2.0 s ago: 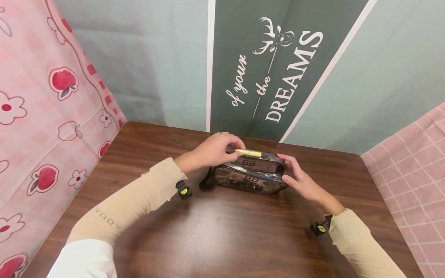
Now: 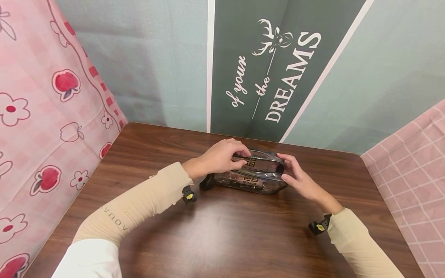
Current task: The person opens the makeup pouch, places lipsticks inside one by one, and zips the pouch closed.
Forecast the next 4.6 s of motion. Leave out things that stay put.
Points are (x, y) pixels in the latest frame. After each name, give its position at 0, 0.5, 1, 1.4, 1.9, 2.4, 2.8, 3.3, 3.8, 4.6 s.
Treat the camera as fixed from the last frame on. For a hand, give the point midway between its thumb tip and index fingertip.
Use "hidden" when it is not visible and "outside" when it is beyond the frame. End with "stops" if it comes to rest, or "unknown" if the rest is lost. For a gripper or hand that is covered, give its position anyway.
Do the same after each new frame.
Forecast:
right hand: (285, 166) (286, 166) (295, 160) (286, 183) (284, 183) (287, 177) (287, 176) (289, 180) (287, 183) (292, 184)

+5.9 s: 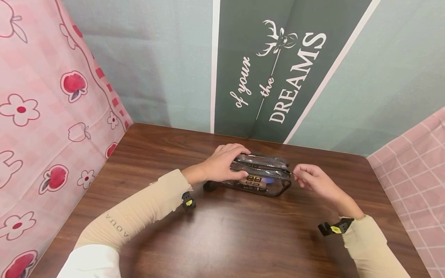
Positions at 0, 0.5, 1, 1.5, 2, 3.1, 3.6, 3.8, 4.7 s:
right hand: (302, 177) (297, 173) (285, 170) (278, 167) (265, 163) (272, 157) (285, 160) (285, 163) (281, 168)

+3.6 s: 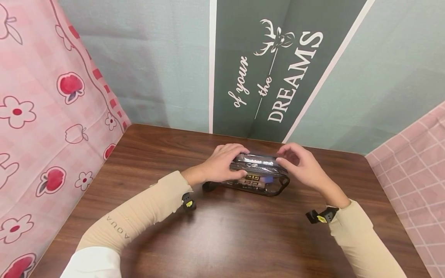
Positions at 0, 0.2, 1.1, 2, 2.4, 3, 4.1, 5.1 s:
left hand: (252, 164) (252, 164) (251, 161) (249, 163) (254, 168) (255, 166) (246, 157) (224, 156)
right hand: (284, 159) (284, 162) (280, 167) stops

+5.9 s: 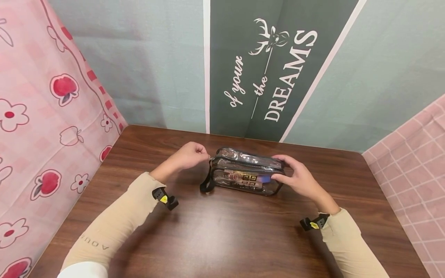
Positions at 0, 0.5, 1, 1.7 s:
left hand: (210, 160) (208, 166) (211, 168) (210, 169)

